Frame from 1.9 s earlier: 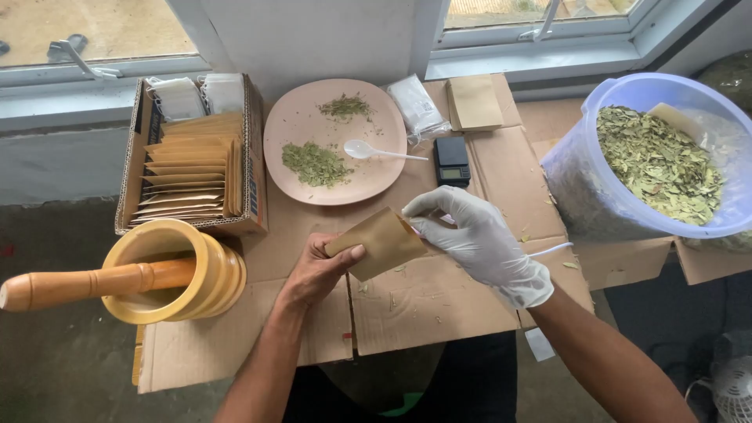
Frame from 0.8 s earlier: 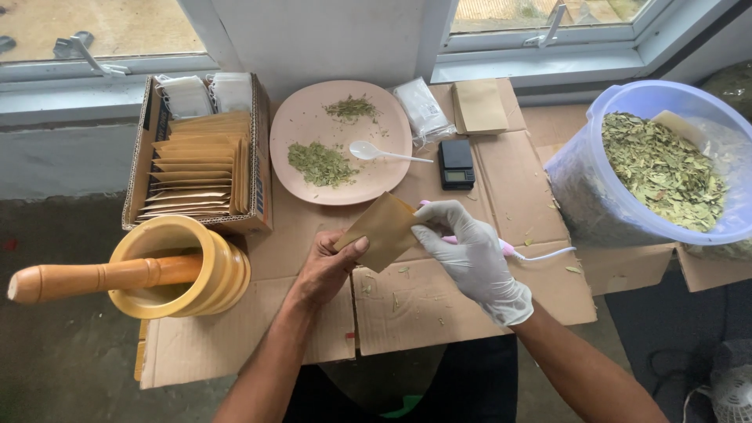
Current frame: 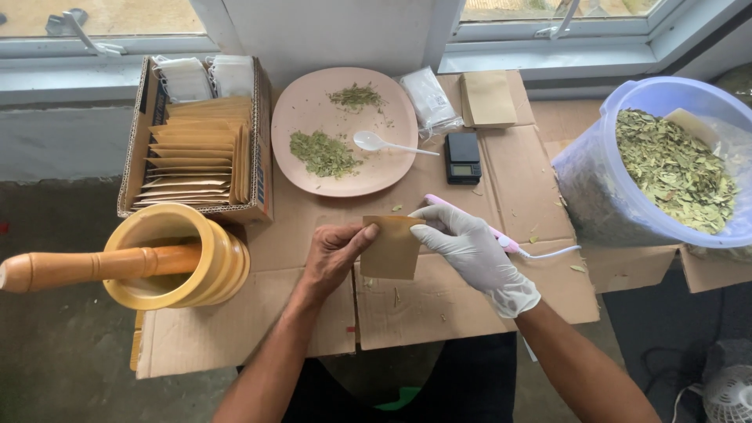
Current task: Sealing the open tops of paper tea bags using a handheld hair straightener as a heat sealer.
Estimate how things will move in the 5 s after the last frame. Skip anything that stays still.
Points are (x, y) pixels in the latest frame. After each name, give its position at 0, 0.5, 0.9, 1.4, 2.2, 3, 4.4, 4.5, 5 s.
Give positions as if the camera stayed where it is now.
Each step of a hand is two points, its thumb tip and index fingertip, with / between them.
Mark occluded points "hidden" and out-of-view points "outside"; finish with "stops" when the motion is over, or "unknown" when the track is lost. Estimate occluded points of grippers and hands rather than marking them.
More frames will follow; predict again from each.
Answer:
brown paper pouch: (390, 247) (380, 259) (385, 263) (393, 270) (384, 263) (383, 241) (388, 259) stops
pink hair straightener: (470, 229) (470, 229) (470, 229) (470, 229) (470, 229) (464, 227) (438, 249) stops
left hand: (376, 234)/(381, 236) (384, 224)/(377, 239) (384, 226)/(384, 230) (382, 236)/(380, 233) (382, 221)/(381, 225) (368, 213)/(376, 217) (369, 226)/(362, 186) (371, 227)/(362, 186) (369, 225)/(350, 181)
right hand: (406, 229)/(405, 213) (396, 231)/(396, 229) (397, 232)/(397, 225) (402, 232)/(399, 224) (406, 230)/(406, 232) (456, 254)/(467, 210) (427, 260)/(429, 243) (426, 258)/(430, 245) (432, 254)/(433, 242)

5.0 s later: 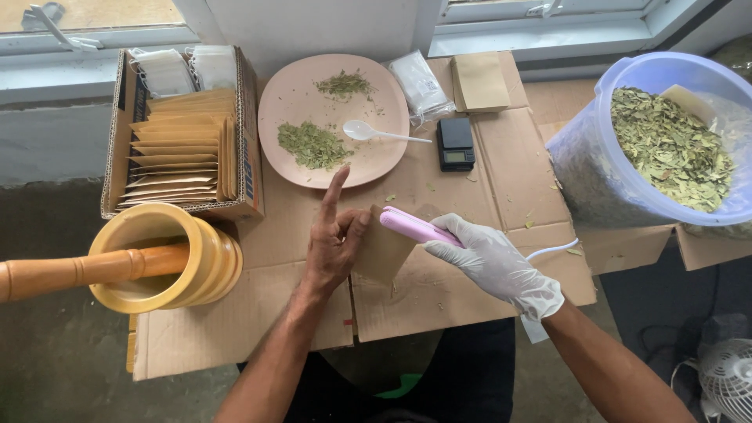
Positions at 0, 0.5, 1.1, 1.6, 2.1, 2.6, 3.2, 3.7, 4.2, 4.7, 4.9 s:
brown paper pouch: (384, 247) (392, 240) (393, 241) (393, 242) (394, 234) (387, 220) stops
pink hair straightener: (434, 235) (444, 230) (439, 234) (439, 234) (436, 221) (427, 204) stops
left hand: (361, 218)/(340, 173) (382, 228)/(389, 220) (383, 225)/(392, 222) (384, 226)/(392, 223) (390, 226)/(397, 238) (382, 212)/(388, 228) (383, 211)/(391, 217) (380, 210)/(389, 215) (383, 213)/(391, 216) (382, 211)/(391, 213) (385, 207)/(394, 223)
right hand: (426, 244)/(427, 232) (438, 244)/(442, 225) (431, 246)/(433, 228) (432, 240)/(434, 228) (431, 230)/(435, 212) (419, 212)/(423, 192) stops

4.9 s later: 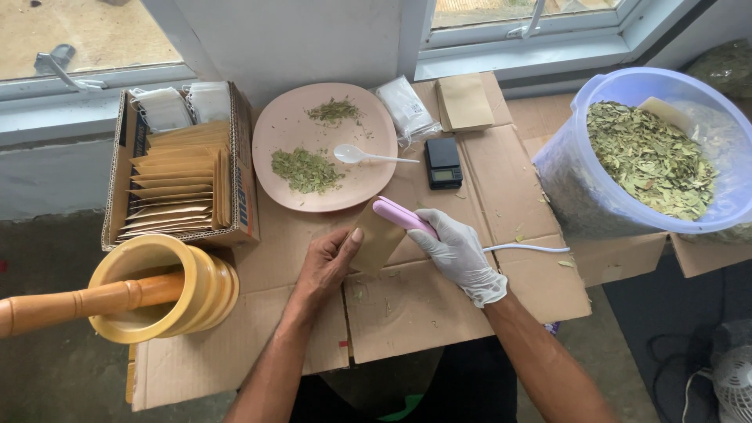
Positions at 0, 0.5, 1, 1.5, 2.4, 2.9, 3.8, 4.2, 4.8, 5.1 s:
brown paper pouch: (376, 237) (376, 238) (376, 239) (377, 238) (376, 239) (372, 241) (356, 228) (356, 227) (365, 227) (363, 239)
pink hair straightener: (416, 222) (416, 223) (415, 223) (416, 224) (416, 225) (414, 226) (460, 229) (454, 239) (446, 241) (446, 241)
left hand: (372, 228)/(382, 243) (367, 227)/(380, 242) (374, 235)/(381, 243) (371, 227)/(380, 246) (373, 231)/(373, 256) (383, 242)/(383, 247) (350, 229)/(349, 215) (352, 229)/(349, 213) (359, 233)/(349, 205) (356, 259)/(370, 219)
right hand: (409, 233)/(412, 215) (409, 232)/(412, 215) (410, 232)/(413, 215) (410, 233)/(412, 216) (410, 233)/(412, 217) (409, 234)/(412, 217) (453, 250)/(459, 214) (443, 257)/(449, 211) (383, 249)/(384, 239) (394, 254)/(392, 248)

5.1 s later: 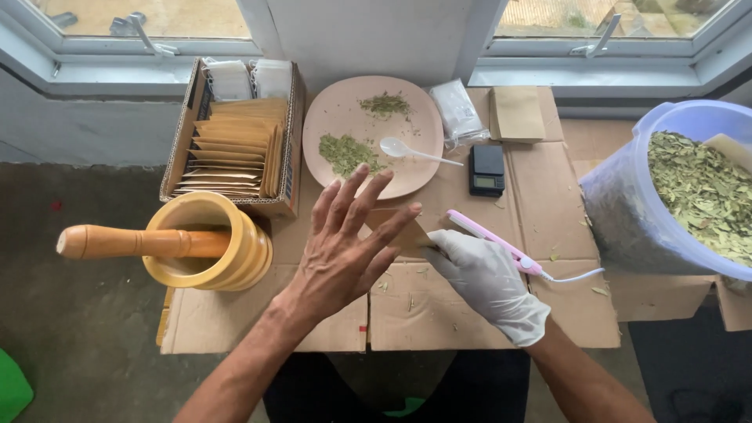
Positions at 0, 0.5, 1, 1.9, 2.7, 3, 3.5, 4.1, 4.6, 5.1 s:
brown paper pouch: (399, 230) (401, 241) (218, 66) (236, 99) (240, 100) (238, 100) (238, 104) stops
left hand: (394, 246)/(419, 208) (363, 241)/(374, 248) (204, 52)/(210, 47) (210, 84)/(217, 86) (212, 88)/(225, 92) (213, 88)/(225, 90) (212, 96)/(221, 100) (218, 105)/(217, 114) (217, 85)/(241, 71) (219, 99)/(231, 80)
right hand: (428, 250)/(426, 244) (423, 255)/(418, 229) (482, 254)/(481, 232) (499, 258)/(495, 242) (514, 260)/(507, 245) stops

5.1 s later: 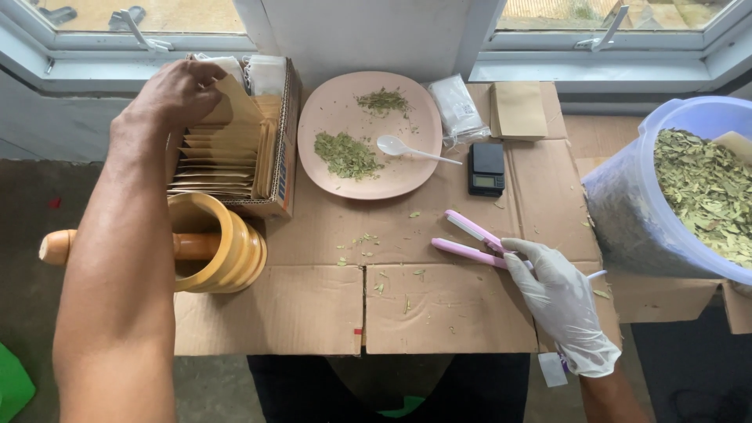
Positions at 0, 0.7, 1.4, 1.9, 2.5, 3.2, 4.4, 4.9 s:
left hand: (211, 94)/(224, 74) (204, 98)/(217, 76) (206, 86)/(214, 70) (218, 89)/(226, 84) (218, 88)/(222, 91) (212, 94)/(209, 96) (229, 123)/(226, 105) (200, 70)/(207, 64)
right hand: (512, 258)/(505, 245) (520, 257)/(513, 238) (519, 257)/(512, 242) (520, 259)/(513, 243) (340, 144)/(320, 123) (239, 145)/(259, 127) (251, 161)/(247, 123) (467, 290)/(453, 271)

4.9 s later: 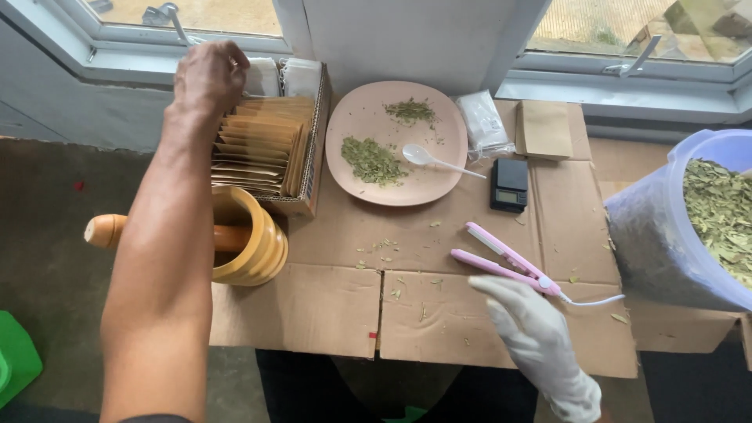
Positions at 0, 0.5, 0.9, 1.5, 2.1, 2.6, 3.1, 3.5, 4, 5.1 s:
white filled tea bag: hidden hidden hidden hidden hidden hidden (284, 82) (291, 36) (400, 69) (428, 269)
left hand: (241, 71)/(247, 65) (261, 114)/(265, 114) (249, 103)/(261, 103) (283, 95)/(278, 88) (304, 96)/(279, 94) (305, 94)/(289, 88) (292, 78)/(290, 74) (278, 45)/(277, 39) (385, 84)/(371, 72) (401, 256)/(398, 257)
right hand: (490, 303)/(476, 283) (509, 318)/(494, 302) (505, 318)/(491, 304) (521, 319)/(505, 304) (518, 315)/(504, 304) (518, 314)/(503, 302) (516, 314)/(502, 302) (516, 315)/(501, 302) (545, 300)/(530, 278) (435, 247)/(432, 246)

